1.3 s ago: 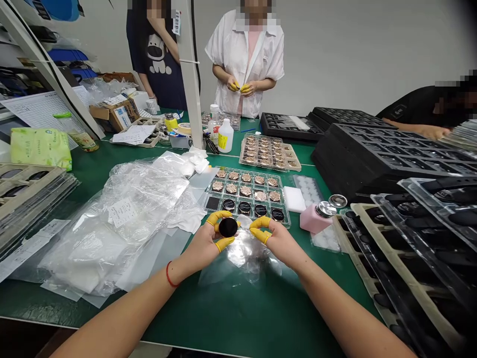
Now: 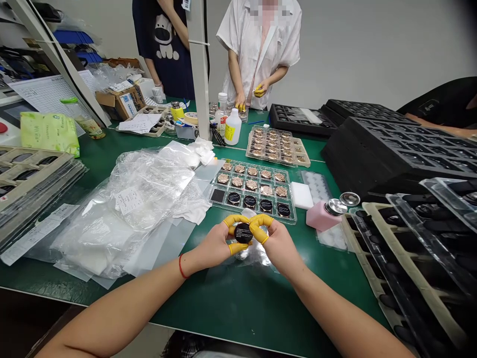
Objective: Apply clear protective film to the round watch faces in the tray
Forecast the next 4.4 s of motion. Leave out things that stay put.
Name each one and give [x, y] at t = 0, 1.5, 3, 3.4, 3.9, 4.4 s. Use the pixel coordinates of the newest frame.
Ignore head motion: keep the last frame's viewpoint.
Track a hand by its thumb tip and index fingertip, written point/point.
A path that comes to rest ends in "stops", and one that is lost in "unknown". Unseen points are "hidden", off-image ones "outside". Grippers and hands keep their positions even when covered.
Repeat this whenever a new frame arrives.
round watch face: [243, 233] [243, 234] [240, 230] [236, 199] [218, 196] [218, 196]
round watch face: [223, 178] [223, 178] [223, 178] [223, 178] [221, 179] [229, 218]
left hand: [254, 245]/[251, 223] [253, 248]/[251, 227] [249, 245]/[248, 222] [244, 235]/[243, 218] [243, 241]/[247, 230] [237, 223]/[240, 208]
right hand: [249, 227]/[251, 230] [277, 232]/[274, 232] [272, 225]/[268, 220] [233, 198]/[233, 191] [221, 179]/[223, 177] [233, 210]/[227, 210]

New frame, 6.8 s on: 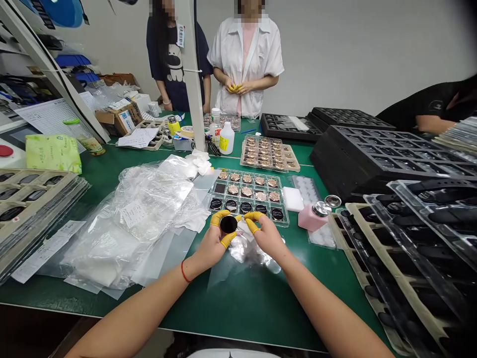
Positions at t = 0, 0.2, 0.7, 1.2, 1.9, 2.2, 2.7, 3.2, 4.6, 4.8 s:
round watch face: [228, 225] [228, 226] [236, 234] stops
small white and yellow scraper card: hidden hidden hidden hidden hidden hidden hidden hidden [248, 222] [247, 232]
left hand: [237, 232]/[230, 214] [236, 232]/[230, 214] [244, 244]/[242, 225] stops
right hand: [248, 221]/[244, 219] [241, 228]/[239, 230] [246, 227]/[247, 231] [244, 230]/[244, 233] [245, 231]/[245, 235] [246, 231]/[245, 234] [246, 231]/[244, 234] [245, 232]/[244, 235] [253, 226]/[247, 224] [251, 237]/[243, 231]

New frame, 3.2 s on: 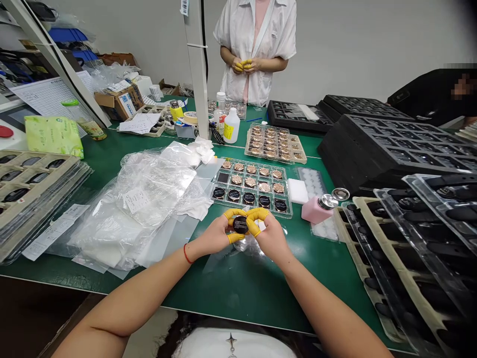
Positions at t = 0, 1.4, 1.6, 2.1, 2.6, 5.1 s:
small white and yellow scraper card: hidden [250, 212] [249, 222] [251, 226] [265, 221] [264, 224]
right hand: [248, 221]/[247, 224] [257, 215]/[250, 213] [254, 226]/[246, 221] [253, 226]/[243, 221] [266, 218]/[263, 213] unknown

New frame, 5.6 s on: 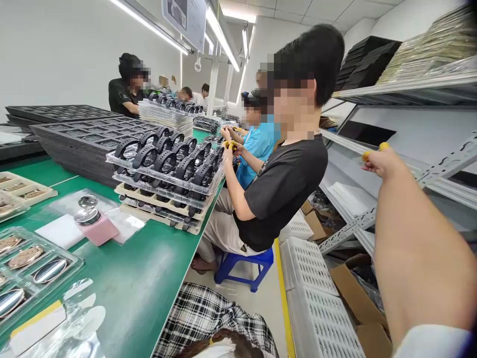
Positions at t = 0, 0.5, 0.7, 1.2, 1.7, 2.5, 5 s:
right hand: [365, 144]/[362, 147] [182, 226]/[171, 223] [56, 352]/outside outside outside outside unknown

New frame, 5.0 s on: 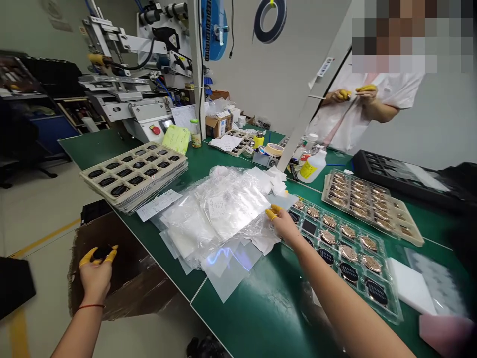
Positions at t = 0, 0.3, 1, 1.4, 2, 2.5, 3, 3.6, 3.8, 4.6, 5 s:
round watch face: [101, 254] [90, 253] [171, 231] [223, 231] [231, 222] [180, 221] [175, 202] [182, 181] [174, 181] [143, 169] [115, 158]
crumpled clear plastic bag: [220, 211] [220, 211] [220, 211] [220, 211] [220, 211] [220, 211] [220, 211] [216, 206] [213, 204] [236, 144] [204, 171]
left hand: [120, 251]/[105, 249] [113, 249]/[91, 246] [183, 236]/[171, 224] [232, 239]/[224, 221] [244, 230]/[228, 212] [194, 225]/[179, 213] [188, 205]/[175, 194] [193, 182]/[179, 176] [188, 181]/[173, 177] unknown
right hand: [266, 210]/[268, 206] [261, 204]/[263, 197] [269, 233]/[270, 218] [283, 284]/[275, 267] [285, 288]/[277, 271] [247, 223]/[237, 213] [236, 221]/[234, 210] [262, 182]/[259, 182] [255, 186]/[247, 194] [288, 135]/[293, 123] [258, 160]/[260, 156]

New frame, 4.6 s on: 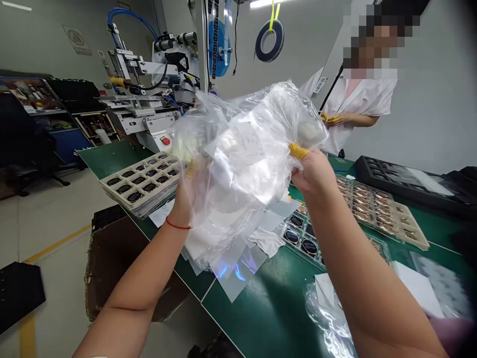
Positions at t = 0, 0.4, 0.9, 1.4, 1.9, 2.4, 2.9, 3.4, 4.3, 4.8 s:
round watch face: [162, 178] [143, 169] [148, 218] [185, 222] [203, 217] [231, 210] [301, 220] [319, 256] [311, 259] [316, 265]
crumpled clear plastic bag: [242, 154] [215, 179] [206, 214] stops
clear protective film sheet: hidden hidden [251, 190] [244, 195] [253, 193] [324, 212] [365, 279] [362, 351] [341, 296] [339, 299]
right hand: [288, 147]/[292, 136] [262, 168]/[263, 164] [253, 184]/[249, 181] [251, 180]/[247, 179] [271, 171]/[266, 171] [385, 184]/[374, 181] [457, 283]/[446, 274] outside [368, 307]/[370, 272] [380, 297]/[368, 276]

